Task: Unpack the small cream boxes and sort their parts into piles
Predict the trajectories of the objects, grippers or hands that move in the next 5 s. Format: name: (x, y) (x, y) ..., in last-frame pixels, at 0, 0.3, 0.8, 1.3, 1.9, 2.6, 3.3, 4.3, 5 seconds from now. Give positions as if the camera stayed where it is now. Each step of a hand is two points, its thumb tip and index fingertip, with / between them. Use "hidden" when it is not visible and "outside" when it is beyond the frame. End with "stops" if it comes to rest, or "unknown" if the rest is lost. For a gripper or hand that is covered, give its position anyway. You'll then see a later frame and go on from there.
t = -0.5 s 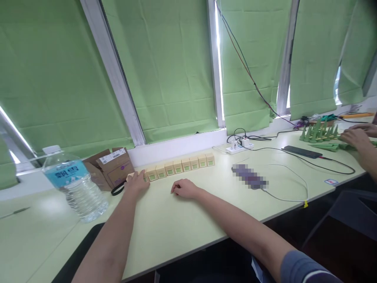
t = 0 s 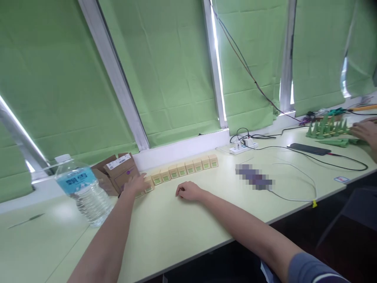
small cream box: (139, 186) (141, 185) (167, 183) (176, 183) (177, 185) (174, 181) (181, 186) (185, 183) (185, 183)
small cream box: (148, 185) (151, 183) (176, 181) (186, 178) (188, 177) (189, 173) stops
left hand: (151, 185)/(148, 176) (154, 188)/(147, 180) (179, 184)/(173, 176) (178, 183)/(178, 174) (181, 182)/(178, 177) (172, 176)/(170, 173) (184, 182)/(183, 177) (180, 186)/(183, 177) (179, 179)/(184, 178)
right hand: (183, 194)/(179, 197) (183, 194)/(179, 196) (183, 188)/(183, 175) (185, 185)/(187, 171) (193, 179)/(189, 170) (180, 186)/(181, 189) (181, 195)/(181, 180) (185, 193)/(183, 178) (184, 193)/(183, 178)

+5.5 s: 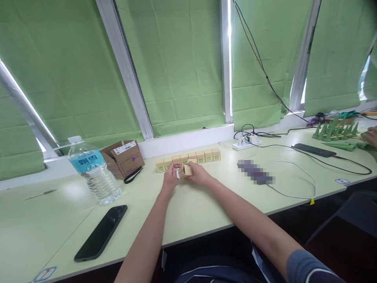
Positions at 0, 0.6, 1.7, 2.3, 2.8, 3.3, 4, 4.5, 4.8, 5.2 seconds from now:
small cream box: (187, 171) (184, 174) (186, 178) (184, 177) (182, 172) (179, 172) (174, 172) (182, 174) (185, 173) (173, 172)
left hand: (177, 168)/(180, 166) (179, 165)/(180, 164) (178, 171)/(186, 171) (181, 167)/(181, 173) (191, 178)/(182, 174) unknown
right hand: (185, 180)/(185, 167) (182, 183)/(184, 169) (191, 164)/(187, 163) (187, 172)/(184, 175) (187, 172)/(187, 175) (189, 161)/(188, 165) (193, 160)/(193, 166) (194, 162)/(194, 163) (192, 165)/(190, 167) (189, 171)/(185, 168)

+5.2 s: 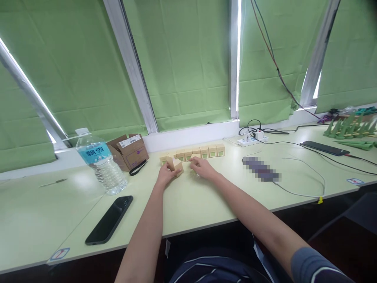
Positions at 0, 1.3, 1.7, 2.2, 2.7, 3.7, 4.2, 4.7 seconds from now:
small cream box: (176, 166) (151, 163) stops
small cream box: (195, 161) (195, 161) (188, 166) (183, 165) (180, 163) stops
green plastic part: hidden hidden (197, 166) (194, 167) (195, 164) (193, 164) (200, 157) (191, 162)
left hand: (181, 169)/(173, 165) (163, 170)/(162, 166) (188, 168)/(183, 160) (184, 164)/(176, 156) (201, 169)/(195, 159) (198, 170)/(195, 166) (200, 172)/(195, 163) (195, 163)/(191, 158)
right hand: (192, 165)/(189, 162) (203, 158)/(203, 157) (198, 162)/(195, 165) (193, 159)/(190, 165) (194, 155)/(192, 160) (197, 158)/(198, 160) (201, 152)/(204, 155) (193, 156)/(195, 156)

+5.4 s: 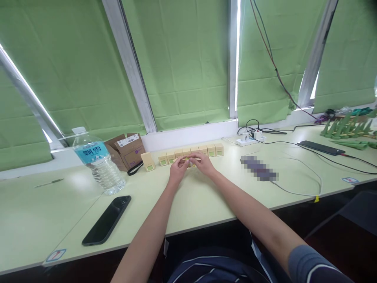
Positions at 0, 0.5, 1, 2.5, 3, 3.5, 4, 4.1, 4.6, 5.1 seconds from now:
small yellow clip: hidden hidden hidden hidden hidden hidden hidden (182, 162) (189, 168) hidden
left hand: (189, 160)/(187, 157) (189, 160)/(188, 156) (186, 159)/(190, 158) (193, 166)/(189, 158) (189, 166)/(186, 159) (191, 169)/(188, 162) (190, 166)/(186, 165) stops
right hand: (190, 159)/(187, 157) (189, 163)/(186, 157) (187, 163)/(185, 158) (204, 164)/(202, 161) (195, 165)/(196, 166) (194, 164)/(193, 162) (192, 162)/(189, 159) (192, 162)/(190, 159) (191, 163)/(195, 160) (190, 163)/(190, 164)

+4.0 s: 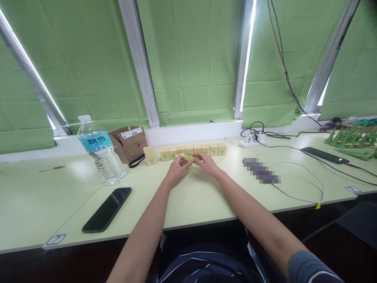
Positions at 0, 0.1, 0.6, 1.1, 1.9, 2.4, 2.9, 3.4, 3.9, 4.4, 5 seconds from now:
small cream box: (182, 160) (182, 160) (182, 160) (182, 160) (182, 160) (182, 160) (182, 160) (180, 163) (196, 162) (195, 166) (197, 167)
green plastic part: (190, 159) (190, 157) (193, 158) (193, 158) (193, 158) (181, 154) (169, 167) (169, 165) (167, 172) stops
small clear plastic bag: hidden hidden hidden hidden hidden (194, 162) (195, 161) (216, 168) hidden hidden hidden
small yellow clip: hidden (185, 158) (191, 165) hidden hidden hidden (192, 191) stops
left hand: (192, 163)/(187, 161) (192, 161)/(187, 160) (191, 158)/(192, 159) (190, 161)/(189, 159) (196, 166)/(194, 153) (187, 160)/(184, 151) (174, 167)/(171, 168) (171, 165)/(171, 160) (197, 162)/(196, 159) (193, 164)/(192, 161) (195, 166)/(192, 162)
right hand: (194, 159)/(191, 156) (194, 159)/(193, 156) (194, 160)/(197, 158) (192, 160)/(192, 161) (193, 162)/(193, 163) (197, 162)/(198, 163) (202, 160)/(202, 161) (179, 165)/(178, 154) (195, 169)/(196, 154) (193, 173)/(191, 160) (199, 172)/(191, 162)

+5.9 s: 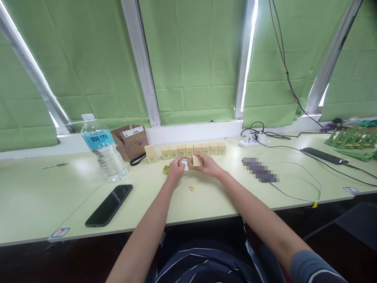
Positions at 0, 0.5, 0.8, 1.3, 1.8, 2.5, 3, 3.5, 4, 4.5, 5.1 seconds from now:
small cream box: (151, 155) (151, 155) (151, 155) (151, 155) (151, 155) (151, 155) (151, 155) (151, 155) (147, 146) (146, 151) (146, 151)
small cream box: (197, 161) (197, 161) (194, 163) (192, 162) (194, 162) (195, 160) (175, 153) (161, 155) (154, 152) (158, 149) (158, 149)
left hand: (184, 165)/(188, 160) (189, 156)/(185, 155) (193, 161)/(189, 157) (195, 165)/(189, 157) (197, 170)/(195, 156) (197, 168)/(193, 153) (176, 151)/(172, 152) (157, 155)/(156, 154) (149, 154)/(148, 153) (164, 149)/(166, 146) (200, 167)/(197, 158)

